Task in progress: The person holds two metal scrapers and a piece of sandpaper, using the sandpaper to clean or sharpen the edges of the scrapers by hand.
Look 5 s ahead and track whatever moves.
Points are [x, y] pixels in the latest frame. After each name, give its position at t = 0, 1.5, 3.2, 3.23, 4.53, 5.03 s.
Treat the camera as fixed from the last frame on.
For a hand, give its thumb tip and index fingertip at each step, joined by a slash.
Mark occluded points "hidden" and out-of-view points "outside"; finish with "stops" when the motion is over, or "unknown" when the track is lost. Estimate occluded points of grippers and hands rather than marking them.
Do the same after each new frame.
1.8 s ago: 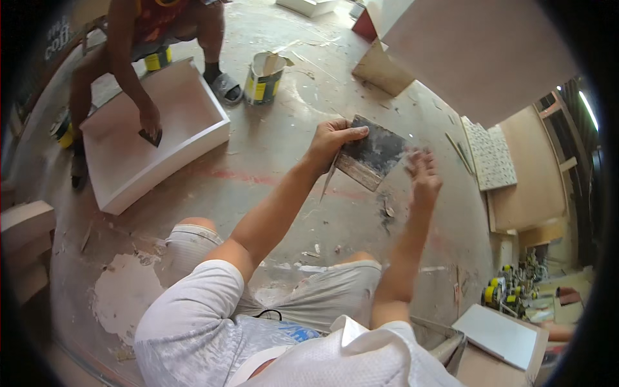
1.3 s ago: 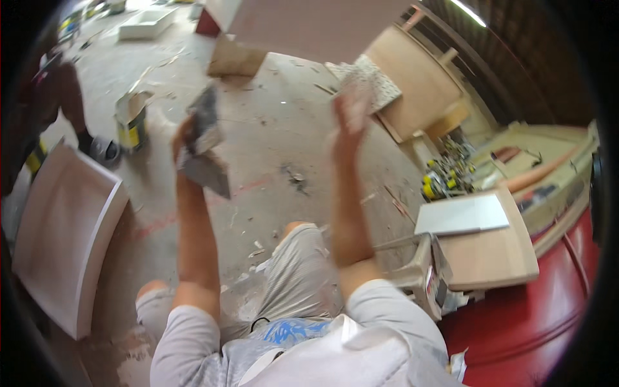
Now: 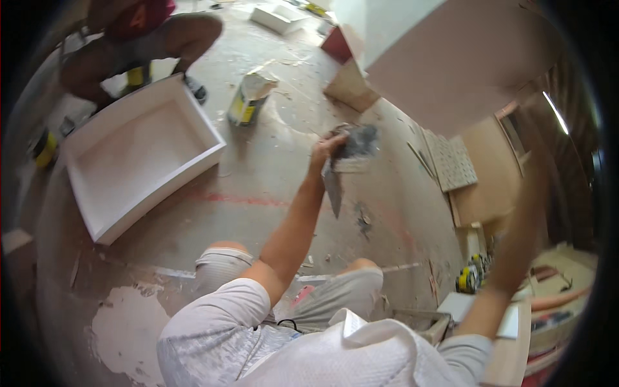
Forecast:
smaller metal scraper with wooden grip: [356, 147] [355, 163] [354, 169] [356, 168] [366, 189] [310, 214]
larger metal scraper with wooden grip: [333, 190] [331, 197] [319, 194] [317, 192] [368, 158] [294, 117]
left hand: [344, 135]/[348, 127] [347, 147]/[351, 147] [346, 150]/[342, 141] [340, 145]/[336, 138] [356, 156]/[353, 172] [277, 120]/[303, 118]
right hand: [503, 80]/[506, 67] [457, 198]/[457, 197] [366, 166]/[371, 161] [369, 166]/[374, 163] [385, 178]/[379, 175] [327, 195]/[317, 191]

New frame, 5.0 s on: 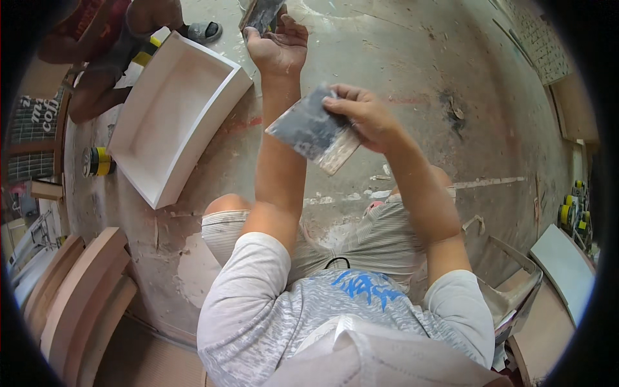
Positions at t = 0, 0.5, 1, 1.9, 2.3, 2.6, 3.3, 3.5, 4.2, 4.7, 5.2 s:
smaller metal scraper with wooden grip: [314, 131] [328, 89] [336, 94] [353, 91] [354, 94] [402, 66] [383, 98] [372, 100] [365, 97] [381, 93] [391, 89]
larger metal scraper with wooden grip: [262, 14] [294, 8] outside [339, 3] outside [299, 3] [379, 44] [378, 47] [343, 40] [370, 38] [375, 70]
left hand: [245, 28]/[273, 9] [268, 23]/[302, 7] [273, 18]/outside [288, 18]/[321, 5] [282, 16]/outside [283, 7]/[294, 2] [368, 34]/[391, 49] [381, 48]/[392, 60] [315, 27]/[369, 29] [328, 33]/[361, 28] [392, 64]/[391, 47]
right hand: [331, 96]/[320, 93] [347, 72]/[337, 69] [354, 71]/[344, 71] [362, 65]/[352, 67] [361, 64]/[357, 70] [426, 44]/[417, 45] [388, 67]/[393, 63] [378, 76]/[382, 71] [360, 76]/[365, 71] [390, 59]/[390, 54] [395, 67]/[398, 61]

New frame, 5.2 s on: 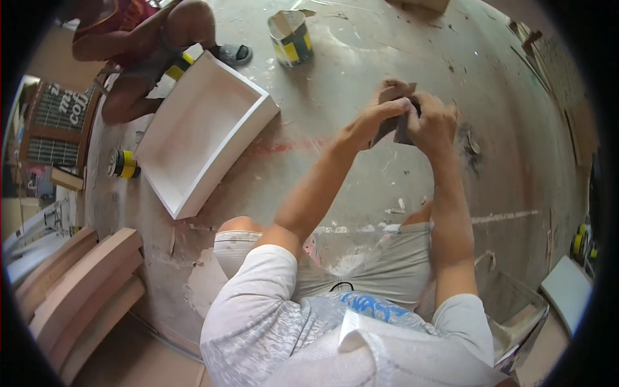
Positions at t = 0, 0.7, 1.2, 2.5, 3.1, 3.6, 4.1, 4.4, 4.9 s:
smaller metal scraper with wooden grip: [406, 129] [375, 143] [385, 147] [377, 164] [348, 155] [343, 158] [368, 152] [370, 163] [362, 173]
larger metal scraper with wooden grip: [390, 111] [390, 92] [393, 109] [387, 110] [348, 78] [337, 71] [371, 94] [372, 101] [370, 96]
left hand: [405, 106]/[406, 89] [365, 74]/[382, 72] [350, 77]/[398, 90] [335, 74]/[375, 69] [316, 64]/[335, 50] [303, 67]/[308, 56] [333, 70]/[357, 63] [331, 69]/[363, 66] [350, 78]/[363, 76]
right hand: [411, 107]/[414, 101] [380, 119]/[381, 108] [383, 119]/[385, 111] [371, 124]/[373, 122] [362, 117]/[356, 127] [358, 119]/[353, 127] [373, 118]/[374, 117] [370, 132]/[372, 127] [367, 135]/[367, 136]

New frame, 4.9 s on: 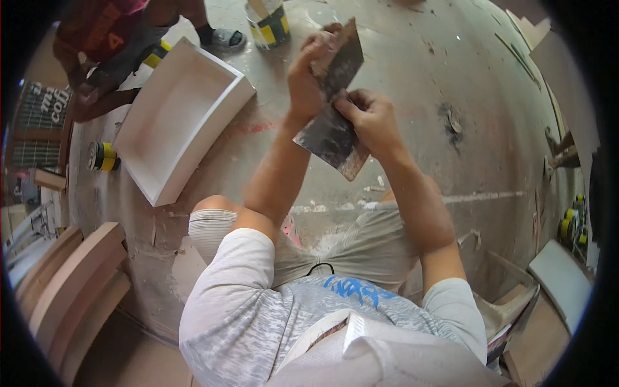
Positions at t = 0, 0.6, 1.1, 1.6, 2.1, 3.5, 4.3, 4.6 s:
smaller metal scraper with wooden grip: [335, 141] [317, 130] [347, 127] [334, 137] [383, 106] [340, 128] [417, 51] [405, 52]
larger metal scraper with wooden grip: [339, 60] [344, 59] [330, 61] [355, 62] [374, 67] [330, 62] [338, 53] [349, 61]
left hand: [318, 43]/[331, 42] [311, 55]/[330, 46] [300, 42]/[335, 27] [339, 58]/[354, 48] [351, 72]/[365, 56] [303, 35]/[338, 19] [320, 40]/[328, 32] [341, 48]/[335, 39]
right hand: [338, 102]/[339, 105] [321, 88]/[320, 94] [346, 92]/[348, 89] [337, 97]/[336, 98] [389, 62]/[381, 62] [341, 90]/[338, 89] [427, 49]/[435, 43] [388, 53]/[404, 41]

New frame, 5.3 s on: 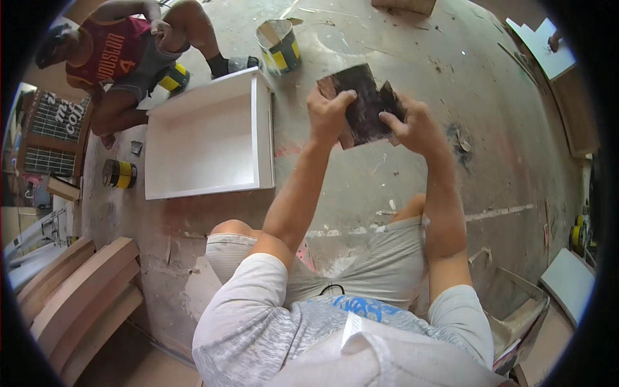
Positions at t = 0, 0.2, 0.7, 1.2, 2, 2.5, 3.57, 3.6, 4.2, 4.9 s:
smaller metal scraper with wooden grip: [392, 111] [391, 115] [395, 124] [392, 86] [397, 96] [388, 66] [384, 106] [385, 101] [381, 105] [371, 107]
larger metal scraper with wooden grip: [352, 105] [352, 103] [361, 101] [351, 91] [356, 86] [340, 84] [342, 76] [349, 83] [357, 126] [347, 123]
left hand: [354, 92]/[346, 78] [350, 90]/[344, 79] [360, 85]/[354, 70] [356, 85]/[351, 69] [339, 77]/[354, 68] [336, 75]/[330, 59] [321, 58]/[322, 55] [332, 61]/[335, 60] [372, 110]/[373, 88] [359, 106]/[361, 86]
right hand: [387, 116]/[388, 93] [384, 117]/[385, 97] [387, 114]/[386, 94] [388, 91]/[397, 70] [404, 83]/[403, 80] [381, 79]/[377, 69] [405, 99]/[400, 95] [403, 96]/[398, 92] [390, 88]/[397, 75] [390, 87]/[392, 84]

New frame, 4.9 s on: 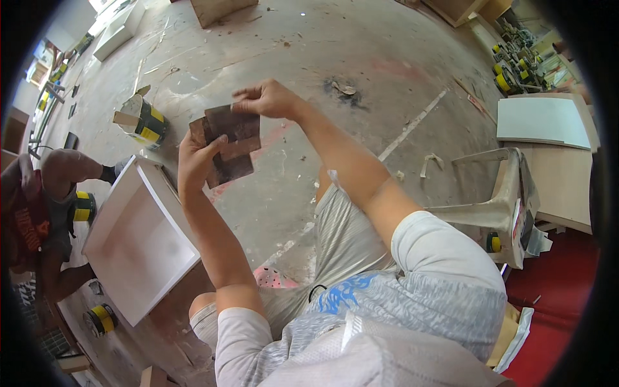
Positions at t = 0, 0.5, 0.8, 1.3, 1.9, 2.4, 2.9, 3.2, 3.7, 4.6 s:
smaller metal scraper with wooden grip: [233, 131] [231, 111] [234, 92] [233, 135] [253, 143] [259, 139] [255, 138] [264, 124] [256, 128] [238, 123]
larger metal scraper with wooden grip: [222, 160] [199, 135] [201, 153] [224, 147] [238, 164] [240, 157] [240, 159] [246, 166] [238, 165] [236, 164]
left hand: [221, 138]/[213, 120] [189, 125]/[181, 121] [160, 130]/[180, 132] [196, 120]/[207, 134] [219, 117]/[225, 125] [217, 113]/[224, 122] [214, 116]/[222, 116] [230, 117]/[229, 120] [231, 120]/[227, 124] [210, 113]/[218, 126]
right hand: [238, 102]/[240, 97] [245, 90]/[244, 93] [249, 78]/[250, 83] [222, 120]/[234, 125] [233, 100]/[225, 115] [233, 97]/[225, 109] [231, 102]/[225, 110] [239, 94]/[235, 99] [238, 94]/[238, 103] [231, 102]/[224, 111]

